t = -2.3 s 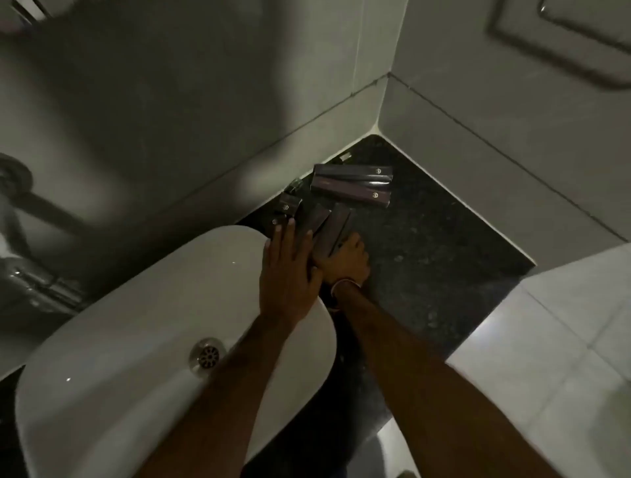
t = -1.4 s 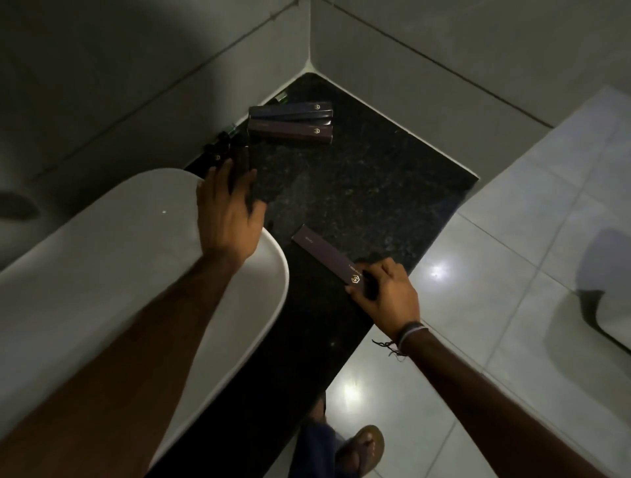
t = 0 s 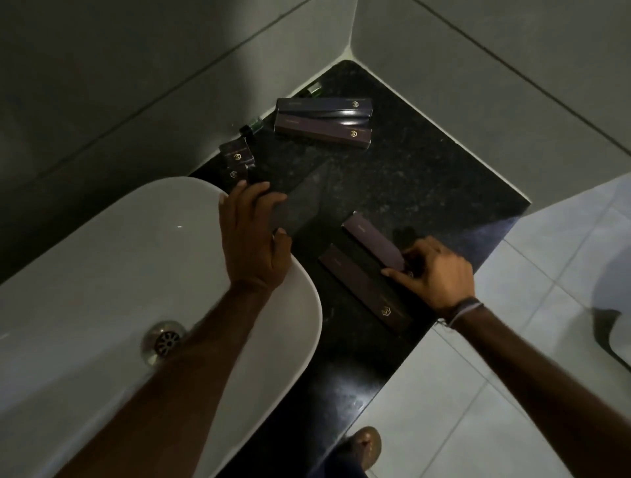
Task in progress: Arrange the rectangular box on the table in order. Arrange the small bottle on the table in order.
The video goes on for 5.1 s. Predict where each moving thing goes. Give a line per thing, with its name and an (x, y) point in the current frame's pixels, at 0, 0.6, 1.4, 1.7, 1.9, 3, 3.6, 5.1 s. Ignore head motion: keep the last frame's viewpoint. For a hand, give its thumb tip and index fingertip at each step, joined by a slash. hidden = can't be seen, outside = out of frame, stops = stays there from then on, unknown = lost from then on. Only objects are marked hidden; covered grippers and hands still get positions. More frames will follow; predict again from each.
long purple-brown box: (382, 248) (382, 256) (389, 262) stops
long purple-brown box: (322, 131) (322, 131) (329, 138) (400, 218) (406, 225) (410, 230) stops
long blue-grey box: (324, 106) (324, 106) (324, 106) (324, 106) (324, 106) (324, 106) (366, 132) hidden
small square brown box: (236, 173) (236, 173) (236, 173) (236, 173) (236, 173) (236, 173) (236, 173) (225, 166)
left hand: (282, 227)/(280, 196) (280, 224)/(277, 196) (281, 227)/(280, 196) (280, 229)/(280, 198) (282, 228)/(280, 199) (282, 226)/(282, 202) (282, 229)/(282, 208) (281, 228)/(281, 212)
right hand: (386, 270)/(404, 256) (389, 281)/(406, 267) (366, 160)/(370, 146) (431, 252)/(439, 239) (436, 261)/(444, 248) (423, 192)/(439, 172) (390, 152)/(395, 142) (230, 183)/(225, 178)

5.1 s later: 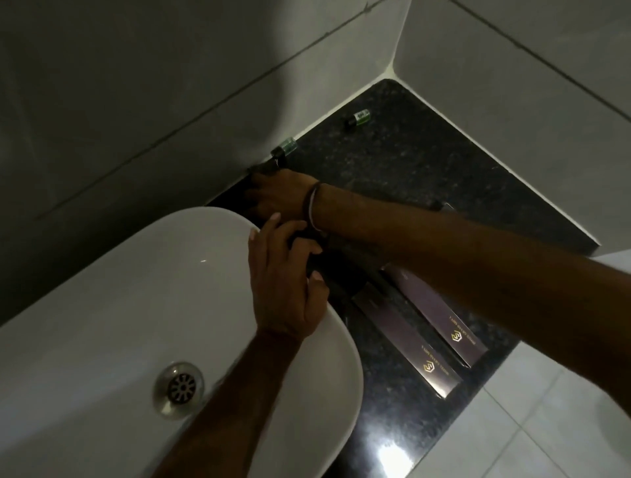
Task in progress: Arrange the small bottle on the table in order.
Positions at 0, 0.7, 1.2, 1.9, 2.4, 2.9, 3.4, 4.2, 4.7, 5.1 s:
small square brown box: (256, 194) (332, 264) stops
small square brown box: (264, 168) (264, 168) (264, 168) (320, 203) (366, 232) (365, 237) (359, 231) (368, 238) stops
small teal bottle with black cap: (285, 149) (285, 149) (285, 149) (285, 149) (285, 149) (285, 149) (285, 149) (285, 149) (346, 172) (392, 190)
right hand: (259, 211)/(254, 204) (318, 275)/(340, 232) (321, 211)/(342, 183) (310, 216)/(320, 177) (357, 242)/(367, 216) (356, 248)/(367, 217) (345, 235)/(360, 207) (329, 176)/(337, 155) (324, 169)/(326, 152) (388, 202)/(393, 189)

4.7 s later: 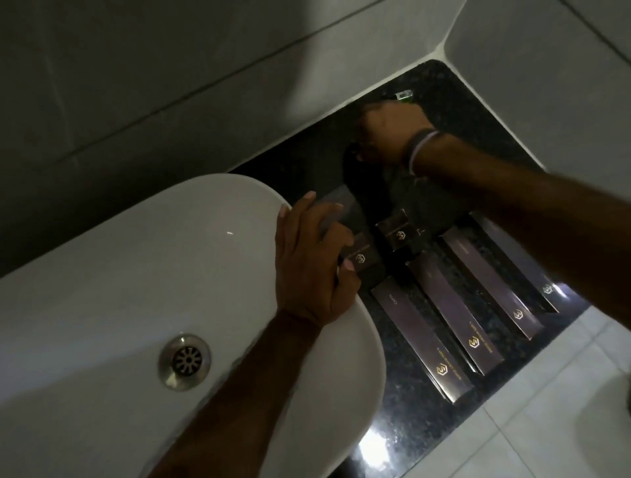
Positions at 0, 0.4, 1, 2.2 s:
small teal bottle with black cap: (385, 157) (430, 182) (431, 204) (431, 204)
small green bottle with black cap: (401, 97) (401, 97) (401, 97) (471, 185)
right hand: (358, 150)/(362, 132) (424, 194)/(430, 181) (441, 142)/(445, 131) (459, 200)/(464, 178)

